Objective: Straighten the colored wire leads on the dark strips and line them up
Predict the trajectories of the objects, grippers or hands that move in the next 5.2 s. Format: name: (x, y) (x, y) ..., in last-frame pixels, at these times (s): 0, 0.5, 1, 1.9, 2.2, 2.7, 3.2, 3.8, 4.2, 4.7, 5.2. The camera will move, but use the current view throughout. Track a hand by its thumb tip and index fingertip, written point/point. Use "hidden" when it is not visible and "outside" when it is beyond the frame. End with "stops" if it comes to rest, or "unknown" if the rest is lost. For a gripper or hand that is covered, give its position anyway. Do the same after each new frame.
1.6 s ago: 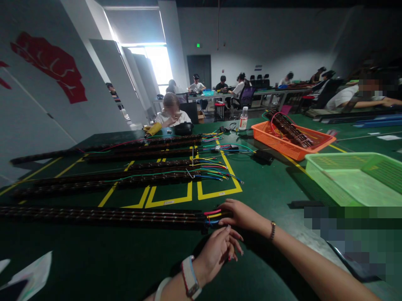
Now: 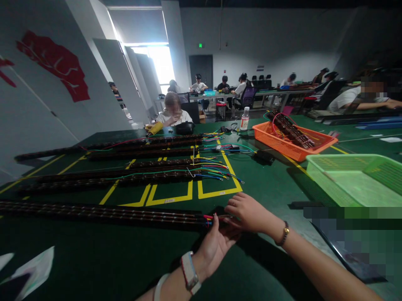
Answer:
long dark strip bundle with red, yellow and blue leads: (109, 213) (109, 213) (109, 213) (108, 212) (109, 211) (108, 212) (108, 212) (108, 212) (96, 217) (98, 222) (92, 215)
left hand: (216, 213)/(234, 220) (215, 213)/(236, 221) (218, 214)/(237, 224) (218, 215)/(235, 226) (218, 215)/(232, 226) (218, 215)/(232, 225) (220, 215)/(229, 224) (230, 223)/(237, 238) (227, 227)/(235, 242) (104, 226)/(101, 217) (99, 206)/(82, 209)
right hand: (225, 222)/(228, 216) (226, 216)/(234, 219) (221, 197)/(227, 204) (229, 217)/(239, 222) (225, 205)/(232, 214) (228, 208)/(238, 219) (230, 227)/(240, 227) (229, 216)/(239, 217) (236, 198)/(234, 202) (220, 224)/(215, 208) (218, 205)/(216, 204)

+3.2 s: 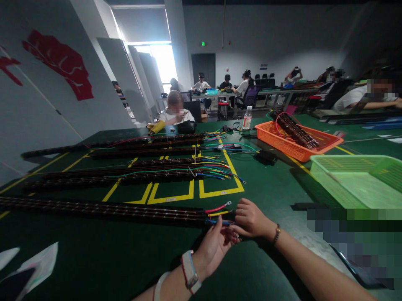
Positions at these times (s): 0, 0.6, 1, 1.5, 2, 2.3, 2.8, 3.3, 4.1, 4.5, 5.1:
long dark strip bundle with red, yellow and blue leads: (110, 210) (110, 210) (98, 214) (100, 218) (97, 210) (95, 197) (97, 194) (101, 191) (108, 183) (94, 186) (94, 186)
short dark strip bundle with yellow, green and blue leads: (163, 163) (163, 163) (163, 163) (163, 163) (163, 163) (163, 163) (163, 163) (166, 162) (172, 146) (184, 133) (181, 203)
left hand: (221, 215)/(231, 224) (232, 223)/(238, 238) (228, 227)/(236, 242) (106, 223)/(104, 214) (101, 204)/(85, 206) (110, 192)/(99, 194) (117, 187)/(104, 190) (118, 184)/(111, 184) (120, 176)/(120, 176) unknown
right hand: (231, 227)/(241, 228) (231, 216)/(240, 217) (237, 198)/(236, 202) (221, 224)/(216, 207) (219, 205)/(217, 204) (218, 178)/(215, 177) (210, 165)/(210, 161) (201, 161)/(205, 161) (201, 141)/(206, 143) (198, 113)/(203, 118) (238, 162)/(236, 164)

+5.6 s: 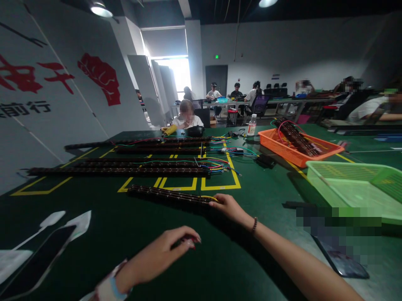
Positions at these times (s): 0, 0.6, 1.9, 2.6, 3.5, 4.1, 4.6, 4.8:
short dark strip bundle with yellow, green and blue leads: (171, 197) (173, 202) (162, 205) (163, 205) (165, 205) (163, 203) stops
left hand: (188, 240)/(195, 236) (240, 229)/(246, 245) (231, 231)/(238, 239) (214, 211)/(229, 219) (212, 211)/(219, 214) (212, 210)/(221, 214) stops
right hand: (210, 203)/(213, 206) (215, 212)/(220, 217) (212, 210)/(211, 211) (213, 215)/(218, 218) (221, 221)/(221, 219) (222, 204)/(225, 205) (221, 198)/(219, 196) (221, 198)/(219, 195)

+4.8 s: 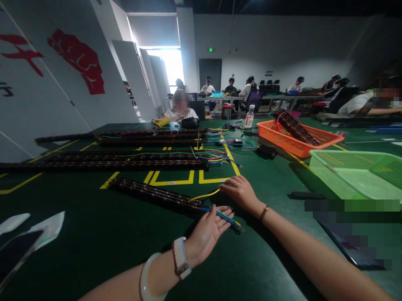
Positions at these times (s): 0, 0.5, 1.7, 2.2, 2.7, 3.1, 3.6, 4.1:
left hand: (217, 205)/(227, 207) (216, 205)/(226, 203) (218, 205)/(228, 210) (217, 204)/(230, 208) (224, 213)/(238, 227) (135, 213)/(140, 210) (56, 229)/(43, 236) (49, 207)/(39, 217)
right hand: (222, 190)/(220, 188) (223, 197)/(219, 193) (231, 198)/(237, 199) (230, 204)/(240, 209) (230, 214)/(240, 225) (225, 209)/(242, 220) (228, 191)/(234, 201) (223, 199)/(227, 210)

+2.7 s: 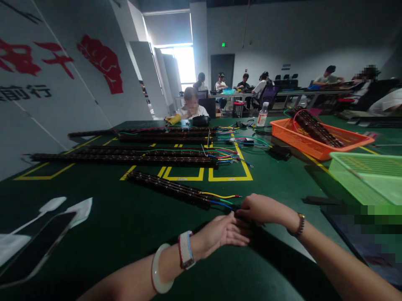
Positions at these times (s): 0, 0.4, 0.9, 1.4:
left hand: (233, 212)/(246, 226) (150, 204)/(154, 202) (86, 213)/(76, 217) (82, 194)/(75, 201)
right hand: (238, 213)/(248, 225) (234, 208)/(250, 220) (237, 190)/(242, 201) (232, 198)/(236, 209)

